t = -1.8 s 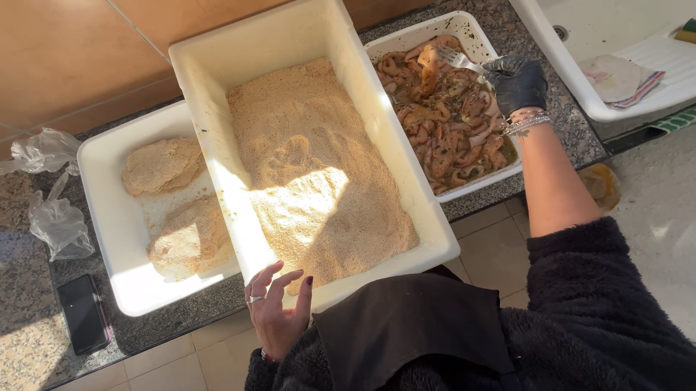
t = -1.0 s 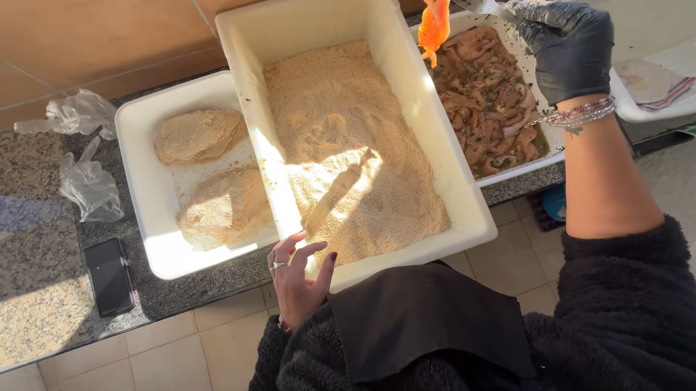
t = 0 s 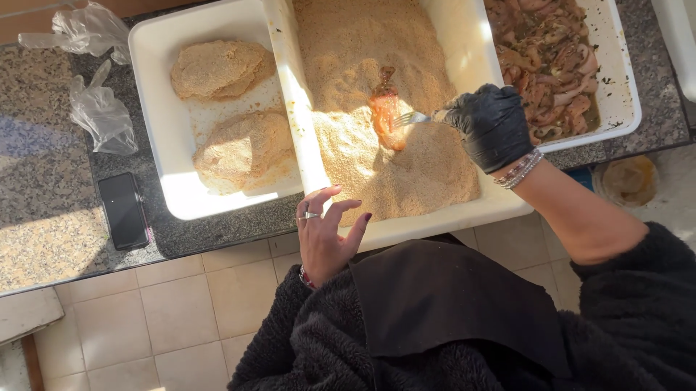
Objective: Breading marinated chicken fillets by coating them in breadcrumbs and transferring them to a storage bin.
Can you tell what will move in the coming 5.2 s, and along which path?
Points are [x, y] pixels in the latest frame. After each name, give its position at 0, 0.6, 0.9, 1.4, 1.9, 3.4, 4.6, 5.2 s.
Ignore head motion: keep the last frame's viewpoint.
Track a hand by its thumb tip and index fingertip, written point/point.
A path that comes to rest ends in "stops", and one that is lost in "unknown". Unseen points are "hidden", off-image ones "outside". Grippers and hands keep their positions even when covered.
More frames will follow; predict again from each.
metal fork: [426, 117] [451, 101] [455, 82] [453, 72] [554, 100] [536, 144] stops
left hand: [366, 216]/[354, 204] [366, 218]/[355, 207] [366, 218]/[354, 207] [366, 218]/[353, 207] [365, 219]/[354, 208] [359, 229]/[353, 217] [358, 221]/[352, 212] [361, 223]/[356, 216]
right hand: [461, 125]/[445, 122] [472, 100]/[461, 101] [468, 85]/[459, 87] [458, 80]/[455, 80] [577, 103]/[588, 97] [408, 134]/[408, 132] [405, 161]/[410, 159] [360, 74]/[360, 67]

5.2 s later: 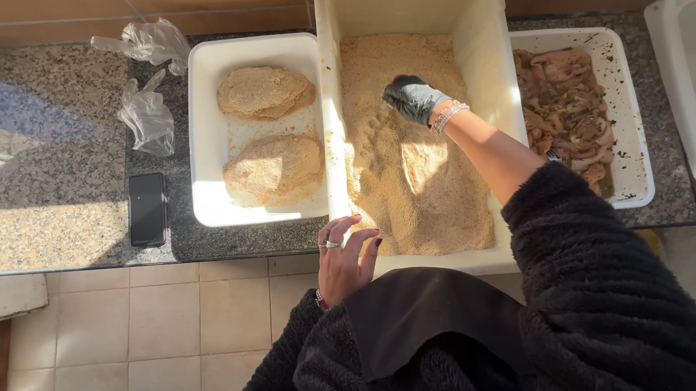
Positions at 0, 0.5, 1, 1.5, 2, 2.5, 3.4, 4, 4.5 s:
chicken fillet: hidden hidden hidden hidden hidden [417, 177] [404, 163] hidden hidden
right hand: [389, 107]/[389, 101] [410, 109]/[409, 111] [414, 190]/[417, 193] [411, 161]/[416, 163] [413, 157]/[415, 156] [427, 176]/[412, 165] [435, 222]/[433, 165] [408, 169]/[403, 149] [404, 197]/[408, 195]

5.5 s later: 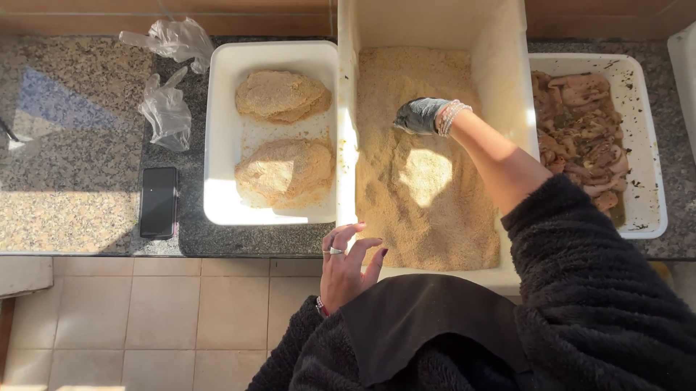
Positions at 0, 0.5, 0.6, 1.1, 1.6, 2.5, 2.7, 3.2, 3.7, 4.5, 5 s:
chicken fillet: hidden hidden hidden hidden [411, 128] [408, 166] hidden hidden hidden hidden hidden
right hand: [395, 126]/[401, 126] [401, 186]/[399, 183] [395, 169]/[399, 168] [405, 126]/[408, 120] [416, 136]/[421, 121] [419, 256]/[439, 211] [423, 224]/[427, 189] [411, 156]/[406, 141] [404, 189]/[408, 187] [391, 147]/[401, 148] [410, 219]/[419, 211]

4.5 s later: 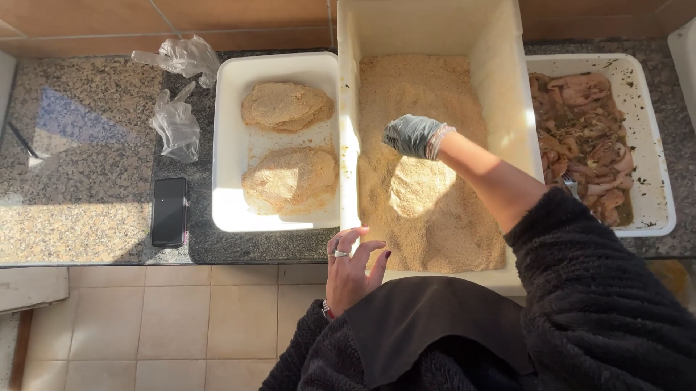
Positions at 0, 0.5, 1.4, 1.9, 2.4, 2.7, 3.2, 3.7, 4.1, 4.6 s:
metal fork: [572, 189] [572, 189] [572, 189] [572, 189] [572, 189] [572, 189] [572, 189] [572, 189] [572, 189] [557, 196]
chicken fillet: hidden hidden [410, 204] [409, 196] [414, 140] [370, 90] [256, 70] [276, 95] stops
left hand: [386, 253]/[380, 244] [384, 246]/[379, 237] [388, 251]/[380, 242] [390, 259]/[384, 247] [384, 266]/[380, 256] [383, 271]/[383, 265] [378, 287]/[394, 285] [366, 264]/[375, 262] [368, 270]/[365, 255] [374, 252]/[366, 236]
right hand: [391, 149]/[401, 149] [413, 220]/[422, 211] [418, 200]/[404, 192] [418, 201]/[419, 196] [432, 96]/[435, 84] [399, 62]/[399, 48] [280, 38]/[281, 33] [297, 60]/[292, 63] [362, 150]/[364, 138] [559, 208]/[567, 187]

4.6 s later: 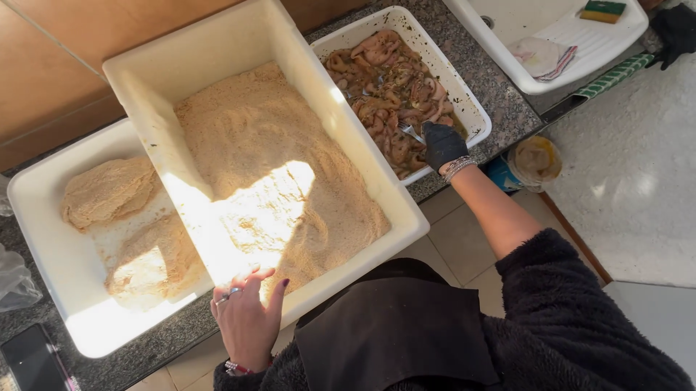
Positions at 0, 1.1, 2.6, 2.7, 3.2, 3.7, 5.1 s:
metal fork: [419, 137] [460, 108] [303, 132] [278, 149] [281, 159] [416, 102] [362, 145]
chicken fillet: hidden [433, 103] [287, 192] [272, 197] [267, 182] [263, 185] hidden
left hand: [283, 282]/[268, 272] [292, 271]/[278, 264] [259, 276]/[248, 266] [259, 275]/[250, 264] [265, 267]/[253, 261] [264, 268]/[255, 256] [273, 276]/[263, 261]
right hand: [429, 145]/[425, 125] [476, 117]/[477, 111] [351, 99]/[345, 100] [316, 111]/[310, 113] [316, 130]/[327, 126] [433, 99]/[435, 94] [286, 200]/[291, 203]

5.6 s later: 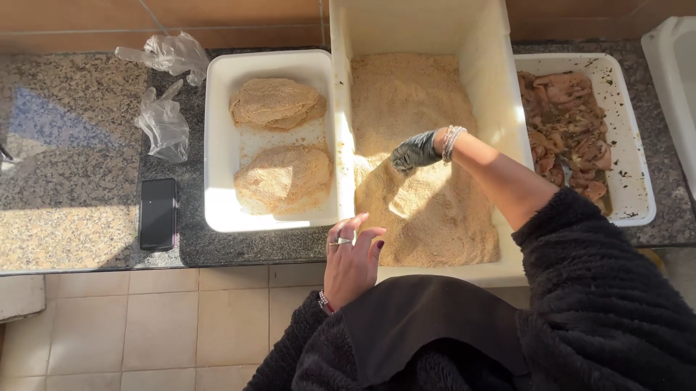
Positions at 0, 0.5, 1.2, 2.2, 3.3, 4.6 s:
right hand: [393, 169]/[394, 171] [401, 127]/[406, 129] [407, 192]/[411, 190] [415, 149]/[411, 138] [426, 245]/[440, 194] [423, 171]/[430, 174]

